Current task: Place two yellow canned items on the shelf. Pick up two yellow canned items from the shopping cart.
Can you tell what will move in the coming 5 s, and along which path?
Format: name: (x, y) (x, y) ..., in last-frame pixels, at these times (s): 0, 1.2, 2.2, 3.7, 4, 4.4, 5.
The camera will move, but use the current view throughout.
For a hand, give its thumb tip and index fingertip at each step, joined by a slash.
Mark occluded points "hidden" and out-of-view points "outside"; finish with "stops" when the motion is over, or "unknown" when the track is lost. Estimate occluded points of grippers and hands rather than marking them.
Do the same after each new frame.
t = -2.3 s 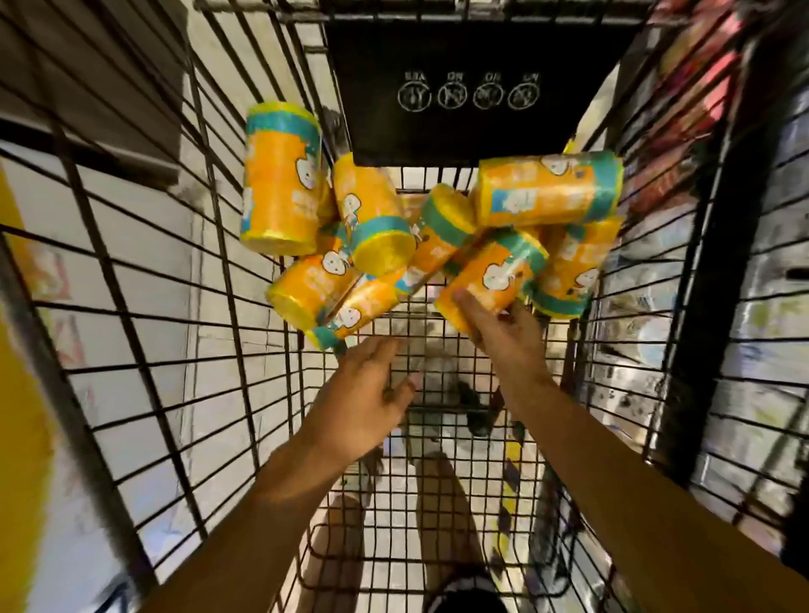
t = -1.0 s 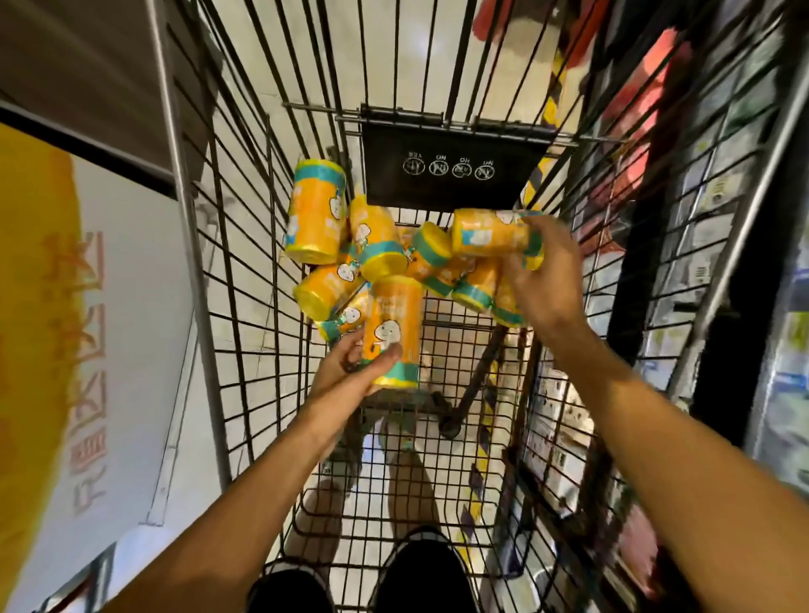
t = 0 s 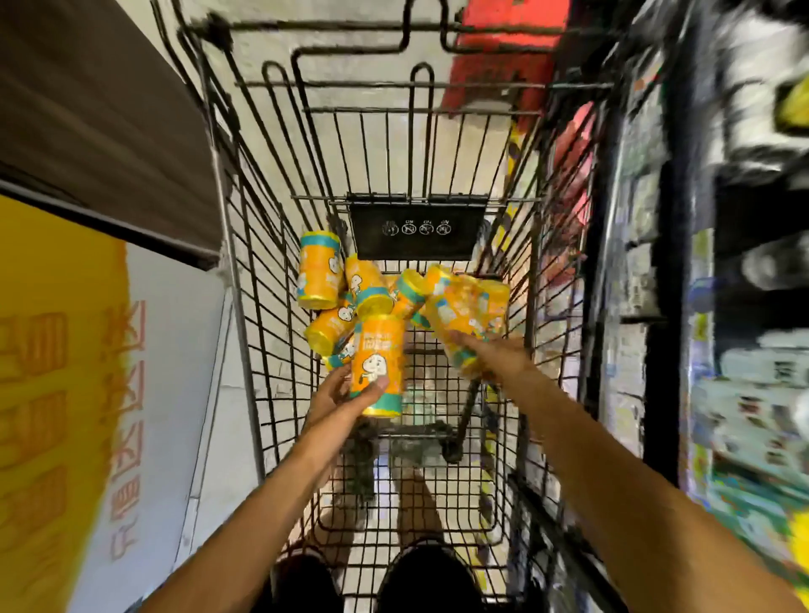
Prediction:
yellow can with teal band: (378, 364) outside hidden hidden hidden hidden hidden
yellow can with teal band: (455, 331) outside hidden hidden hidden hidden hidden
left hand: (386, 386)/(375, 364) outside unknown
right hand: (443, 332)/(464, 337) outside unknown

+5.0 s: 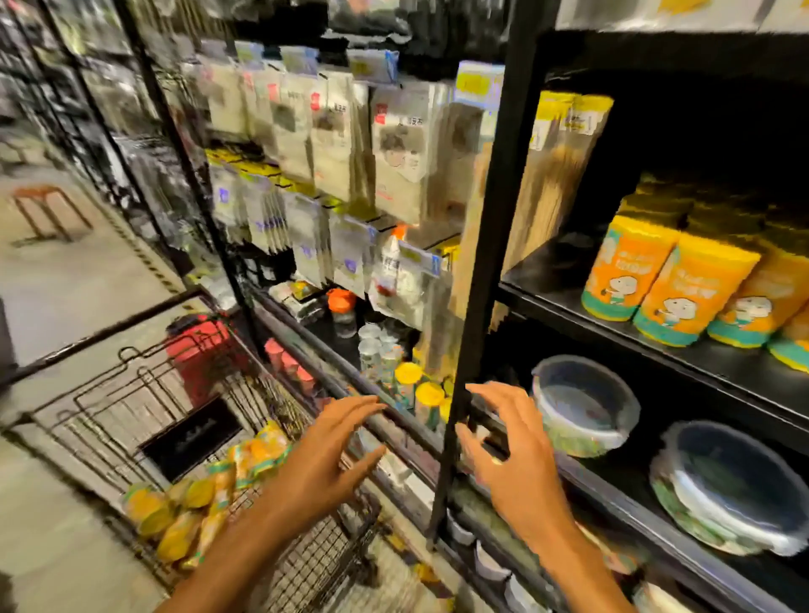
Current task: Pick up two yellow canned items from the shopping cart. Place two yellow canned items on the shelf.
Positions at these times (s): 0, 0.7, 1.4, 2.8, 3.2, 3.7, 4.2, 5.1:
yellow can with teal band: (211, 487) (211, 487) (211, 487) (215, 488) (222, 502) (195, 524) (177, 530) (139, 489)
yellow can with teal band: (184, 499) (184, 499) (184, 499) (184, 499) (184, 499) (184, 499) (181, 498) (219, 473)
left hand: (387, 449)/(386, 404) outside (160, 561)/(148, 549) (226, 530)/(221, 522) (219, 502)/(216, 509) (207, 520)/(190, 529) (191, 525)/(175, 538) (150, 494)/(147, 495)
right hand: (459, 430)/(468, 391) (203, 598)/(249, 560) (218, 502)/(230, 484) (228, 495)/(223, 471) (232, 507)/(254, 495) (235, 529)/(225, 520) (168, 503)/(189, 495) (205, 481)/(222, 490)

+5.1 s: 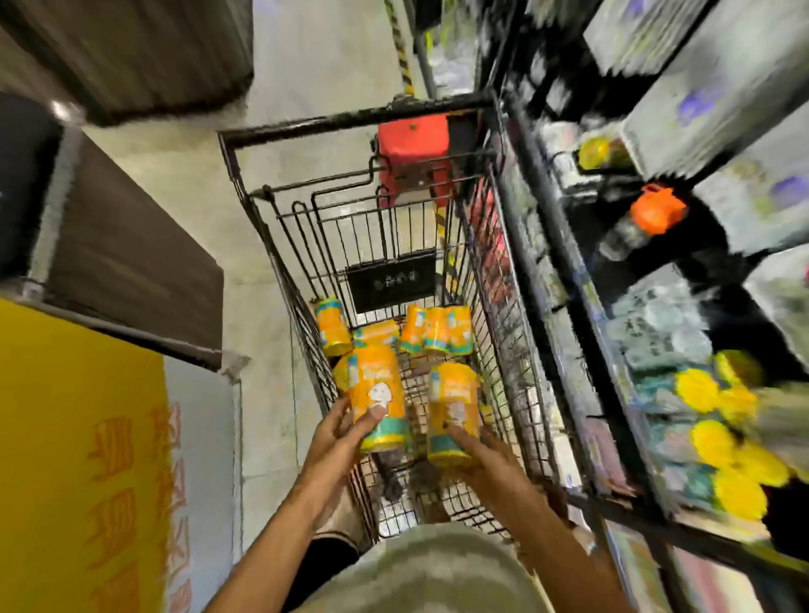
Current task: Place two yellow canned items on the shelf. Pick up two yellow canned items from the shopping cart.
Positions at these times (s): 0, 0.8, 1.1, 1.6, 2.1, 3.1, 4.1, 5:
yellow can with teal band: (377, 398) outside outside hidden hidden hidden hidden hidden
yellow can with teal band: (453, 412) outside outside hidden hidden hidden hidden hidden
left hand: (388, 418)/(378, 396) outside/(444, 608) outside unknown
right hand: (446, 435)/(445, 429) outside outside unknown

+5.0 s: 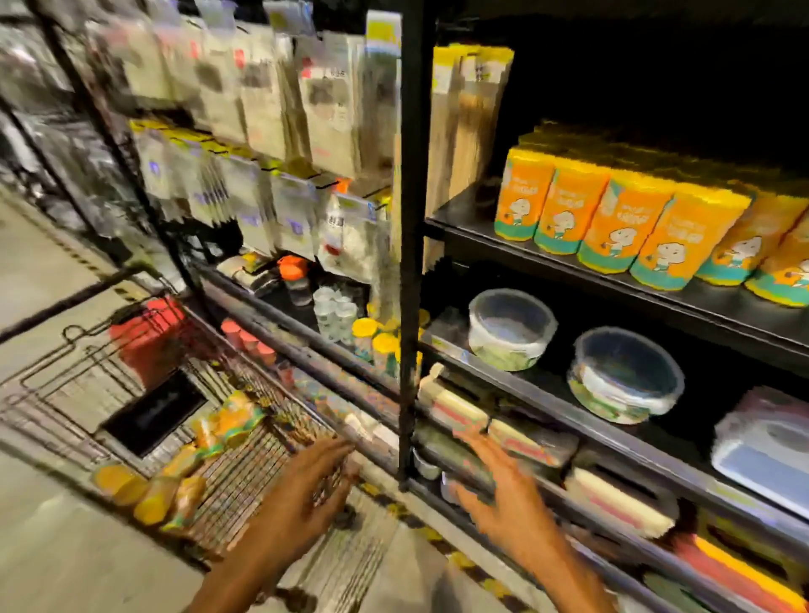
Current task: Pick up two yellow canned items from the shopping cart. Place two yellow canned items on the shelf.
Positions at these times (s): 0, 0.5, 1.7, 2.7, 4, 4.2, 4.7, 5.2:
yellow can with teal band: (185, 503) (185, 503) (185, 503) (177, 511) (183, 521) (180, 520) (171, 507) (122, 472)
yellow can with teal band: (157, 501) (157, 501) (157, 501) (157, 501) (170, 504) (170, 503) (213, 466) (162, 440)
left hand: (352, 482)/(356, 446) outside (186, 485)/(173, 479) (207, 516)/(198, 515) (193, 517)/(194, 526) (187, 510)/(192, 526) (175, 503)/(187, 512) (126, 478)/(146, 491)
right hand: (446, 483)/(453, 432) (280, 584)/(289, 538) (233, 441)/(227, 440) (173, 495)/(195, 499) (196, 492)/(169, 499) (203, 502)/(189, 490) (227, 479)/(237, 485) (177, 458)/(197, 468)

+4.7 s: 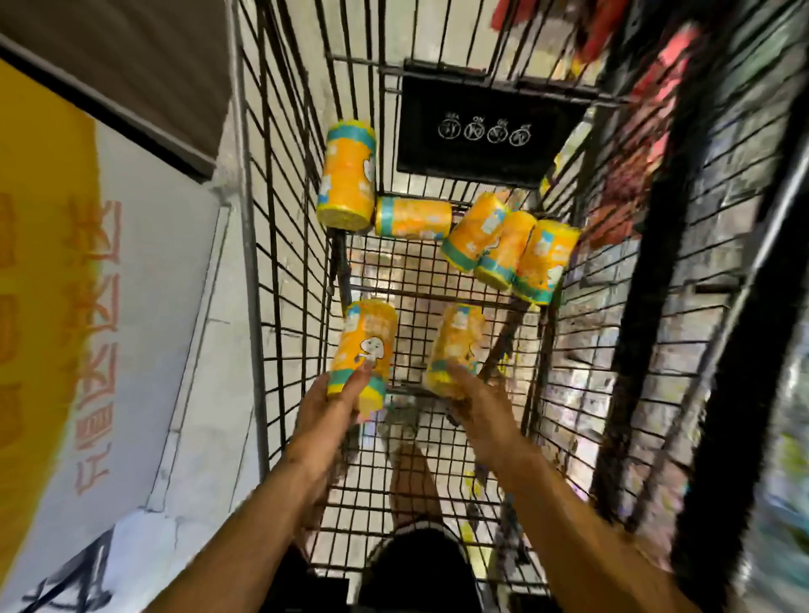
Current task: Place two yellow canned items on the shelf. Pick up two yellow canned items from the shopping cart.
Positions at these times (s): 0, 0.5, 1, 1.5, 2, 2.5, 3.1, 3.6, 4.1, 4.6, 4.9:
yellow can with teal band: (455, 349) outside hidden hidden hidden hidden hidden hidden hidden hidden hidden
left hand: (368, 365)/(370, 370) outside unknown
right hand: (446, 370)/(444, 374) outside/(433, 583) unknown

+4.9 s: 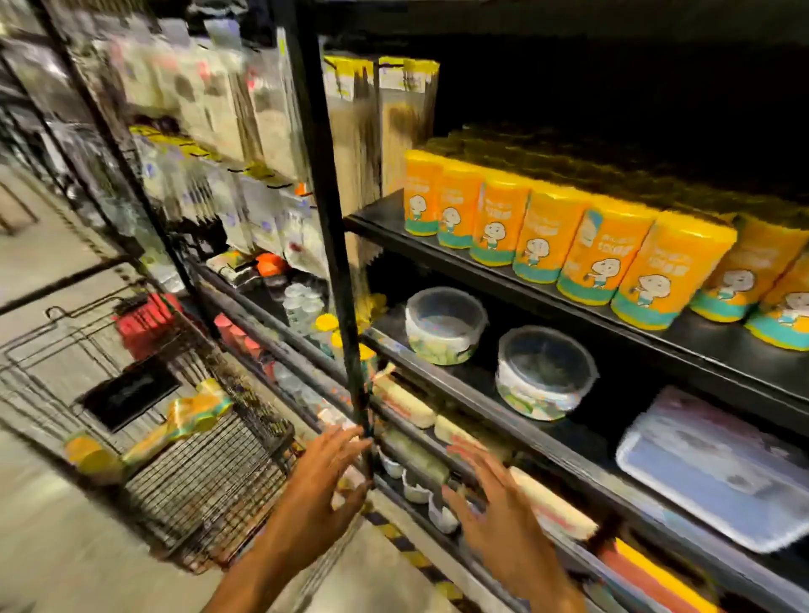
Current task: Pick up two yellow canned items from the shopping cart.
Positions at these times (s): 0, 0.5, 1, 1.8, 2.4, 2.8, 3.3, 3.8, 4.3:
yellow can with teal band: (207, 405) (207, 405) (207, 405) (207, 405) (207, 405) (207, 405) (206, 405) (196, 407) (192, 414)
left hand: (371, 483)/(373, 442) outside outside (127, 473)/(112, 463) (136, 465)/(132, 463) (166, 461)/(162, 464) (174, 442)/(164, 439) (182, 437)/(167, 449) (172, 439)/(168, 452)
right hand: (442, 490)/(446, 451) outside/(292, 599) (209, 585)/(212, 552) (189, 457)/(192, 445) (182, 434)/(188, 426) (209, 421)/(212, 430) (213, 404)/(214, 420) (198, 415)/(200, 424) (194, 418)/(197, 428)

